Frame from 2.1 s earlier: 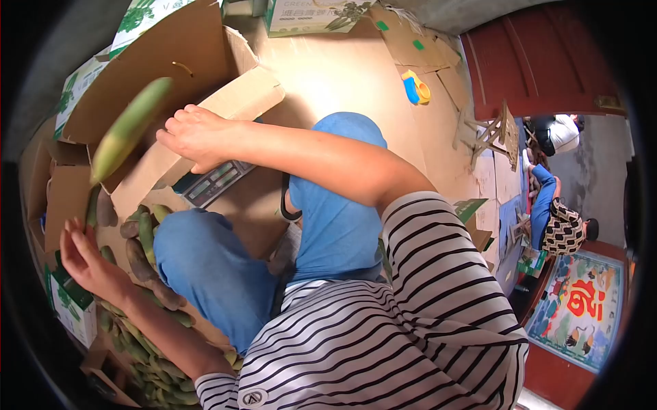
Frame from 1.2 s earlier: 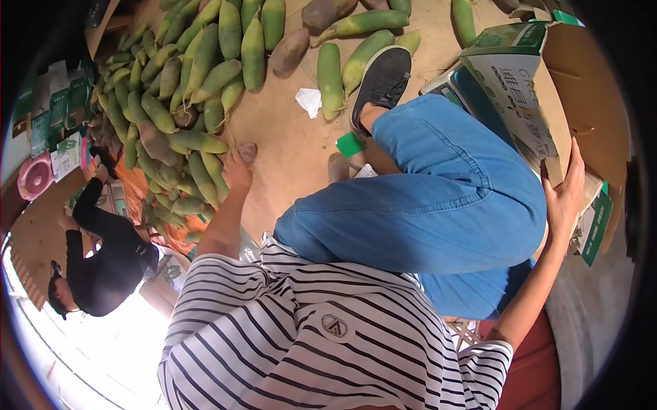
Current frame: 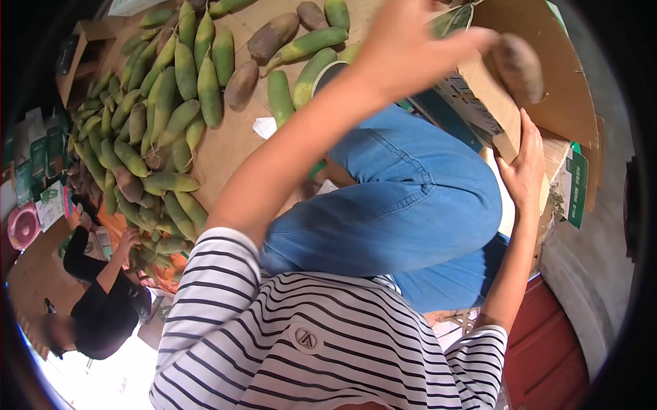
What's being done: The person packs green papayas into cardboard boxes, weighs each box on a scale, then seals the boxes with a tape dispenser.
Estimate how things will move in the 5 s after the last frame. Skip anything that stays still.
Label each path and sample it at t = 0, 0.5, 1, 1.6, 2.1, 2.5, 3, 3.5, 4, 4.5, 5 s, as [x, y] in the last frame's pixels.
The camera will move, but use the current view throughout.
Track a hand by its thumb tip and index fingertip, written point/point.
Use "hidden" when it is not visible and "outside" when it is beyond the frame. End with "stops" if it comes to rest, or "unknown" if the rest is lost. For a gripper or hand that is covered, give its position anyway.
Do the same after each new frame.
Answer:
green and white cardboard box: [513, 87] [489, 84] [522, 91] [550, 117] [533, 102] [516, 89] [531, 100] [546, 113] [555, 128] [566, 166] [537, 156]
brownish papaya: [517, 68] [487, 61] [457, 56] stops
brownish papaya: [295, 179] [287, 171] [279, 163] [494, 24] [511, 104] stops
green papaya: [280, 97] [280, 97] [280, 97] [282, 93] [284, 90] [276, 91] [295, 65] [564, 112] [554, 124] stops
left hand: [478, 32]/outside [300, 193]/[314, 183] [279, 179]/[265, 155] [569, 117]/[573, 50] [303, 89]/[285, 76] [290, 108]/[265, 100] [316, 87]/[299, 64] [557, 108]/[576, 87] unknown
right hand: [502, 148]/[524, 108] [498, 140]/[520, 103] [500, 152]/[530, 112] [504, 153]/[531, 115] [504, 152]/[533, 114] [503, 150]/[527, 108] [504, 152]/[531, 111] [503, 149]/[533, 120] [527, 158]/[539, 136] [574, 175]/[581, 167] outside/[451, 409]

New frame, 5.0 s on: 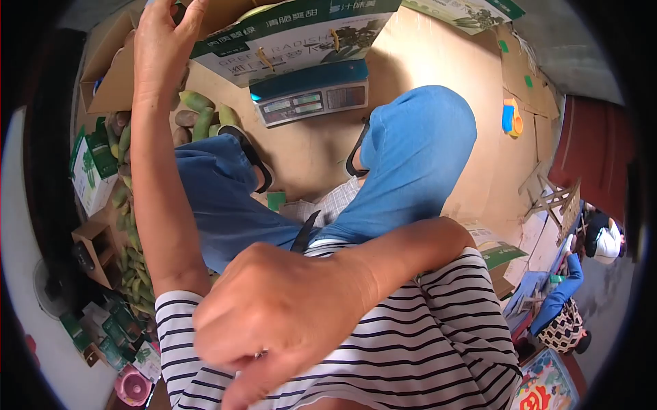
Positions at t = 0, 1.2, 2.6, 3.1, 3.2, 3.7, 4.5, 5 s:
green and white cardboard box: [293, 36] [307, 32] [297, 16] [288, 7] [286, 8] [337, 10] [498, 227] [471, 210]
left hand: outside [282, 23]/outside [278, 14]/[275, 7] [293, 10]/[289, 12] [288, 13]/[288, 13] [351, 42]/[354, 40] [461, 111]/[477, 103] [306, 67]/[308, 44]
right hand: [245, 405]/[259, 346] [279, 265]/[302, 255] [425, 261]/[430, 242] outside outside outside [506, 261]/[503, 269] [498, 69]/[500, 69]

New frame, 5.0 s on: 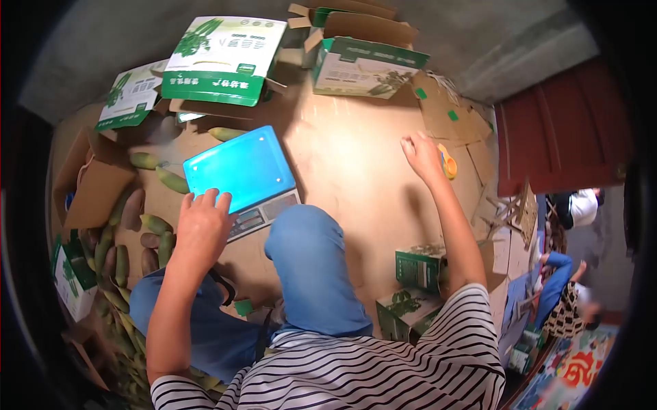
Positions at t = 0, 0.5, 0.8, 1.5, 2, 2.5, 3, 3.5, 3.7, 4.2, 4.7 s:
green and white cardboard box: [368, 64] [368, 64] [353, 64] [370, 150] [239, 135] [191, 165] [199, 171] [204, 169] [200, 165] [195, 174] [196, 169]
green papaya: hidden hidden hidden hidden [153, 361] [153, 361] hidden hidden hidden [164, 349] [174, 359]
left hand: [228, 218]/[225, 198] [242, 234]/[237, 212] [236, 231]/[235, 211] [240, 245]/[238, 221] [173, 212]/[165, 211] [174, 197]/[178, 193] [134, 211]/[119, 211] [93, 222]/[92, 219] [120, 303]/[118, 301] [169, 350]/[159, 347] [172, 344]/[164, 340]
right hand: [404, 142]/[407, 140] [366, 52]/[368, 34] [372, 54]/[371, 50] [403, 166]/[395, 157] [266, 102]/[248, 94] [199, 214]/[196, 208] [218, 222]/[195, 186] [216, 218]/[194, 194] [214, 214]/[195, 191] [214, 212]/[200, 189] [210, 214]/[196, 192]

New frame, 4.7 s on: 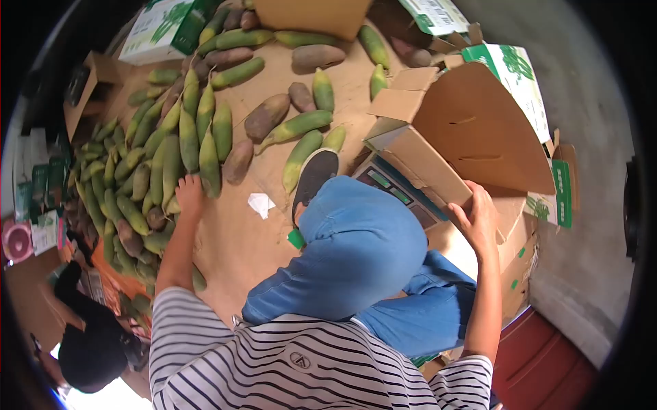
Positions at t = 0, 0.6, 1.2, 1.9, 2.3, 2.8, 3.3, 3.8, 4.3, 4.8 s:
green and white cardboard box: [457, 149] [488, 164] [460, 143] [453, 143] [458, 140] [487, 165] [474, 155] [454, 145] [474, 155] [481, 166]
green papaya: [180, 201] [473, 122] hidden hidden [438, 154] [438, 154] hidden hidden hidden hidden
green papaya: hidden [195, 199] [195, 199] [191, 180] [197, 143] [462, 133] [447, 159] stops
green papaya: [209, 164] [209, 164] [209, 164] [209, 164] [209, 164] [209, 164] [209, 164] [209, 155] [234, 197] [320, 134]
left hand: [199, 191]/[196, 179] [492, 174]/[478, 103] [183, 195]/[167, 188] [198, 154]/[188, 162] [205, 151]/[199, 158] [465, 183]/[471, 137] [263, 199]/[254, 187] [216, 175]/[199, 163] [243, 199]/[233, 194] [354, 163]/[322, 115]
right hand: [452, 205]/[467, 182] [453, 207]/[469, 186] [455, 204]/[470, 192] [454, 203]/[470, 190] [456, 203]/[471, 190] [458, 204]/[474, 197] [456, 202]/[472, 192] [456, 200]/[471, 189] [456, 201]/[472, 191] [459, 201]/[473, 194]

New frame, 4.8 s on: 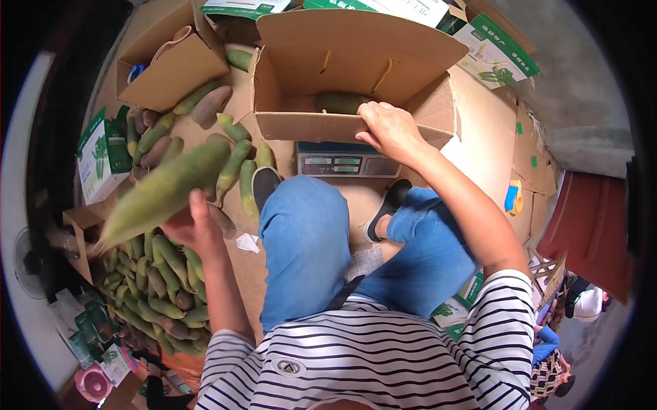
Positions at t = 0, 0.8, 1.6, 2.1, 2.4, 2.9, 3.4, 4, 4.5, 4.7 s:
green and white cardboard box: [354, 87] [342, 84] [336, 90] [357, 87] [353, 84] [339, 87] [335, 85] [352, 92] [357, 90] [361, 102]
green papaya: [164, 193] [316, 101] hidden hidden hidden hidden hidden hidden hidden hidden
brownish papaya: [221, 222] [221, 222] [226, 221] [272, 63] [341, 93] stops
large brownish papaya: [204, 177] [204, 177] [204, 177] [204, 177] [204, 177] [204, 177] [205, 172] [237, 233] [225, 132] [352, 65]
left hand: [193, 192]/[159, 182] [220, 245]/[210, 243] [224, 216]/[231, 219] [278, 107]/[225, 54] [246, 142]/[228, 128] [237, 221]/[225, 214] [214, 186]/[193, 184] [232, 238]/[241, 239] [235, 187]/[197, 150] [342, 105]/[310, 53]
right hand: [361, 134]/[368, 117] [357, 137]/[364, 115] [356, 134]/[360, 113] [359, 135]/[367, 117] [361, 132]/[369, 117] [360, 132]/[366, 116] [364, 135]/[369, 118] [375, 144]/[384, 119] [384, 141]/[394, 122] [386, 143]/[396, 125]

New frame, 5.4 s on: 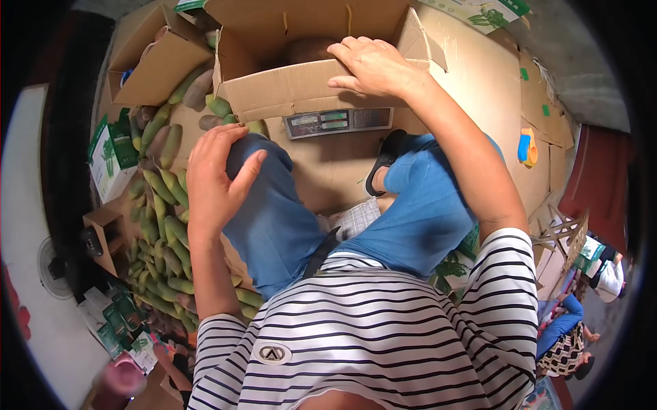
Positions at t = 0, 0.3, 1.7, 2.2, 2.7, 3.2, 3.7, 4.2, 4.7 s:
green and white cardboard box: [318, 61] [324, 63] [296, 51] [295, 52] [306, 43] [313, 40] [319, 48] [320, 59] [309, 52]
green papaya: [174, 225] [174, 225] [174, 225] [198, 233] [203, 220] [158, 102] [313, 46] hidden hidden
left hand: [261, 154]/[243, 132] [267, 175]/[249, 151] [241, 178]/[239, 174] [218, 240]/[213, 246] [217, 216]/[224, 217] [171, 149]/[177, 142] [183, 167]/[190, 154] [168, 179]/[178, 164] [197, 207]/[192, 207]
right hand: [333, 79]/[340, 54] [337, 69]/[347, 50] [342, 82]/[335, 59] [339, 84]/[335, 61] [342, 84]/[341, 60] [346, 84]/[349, 62] [344, 84]/[349, 60] stops

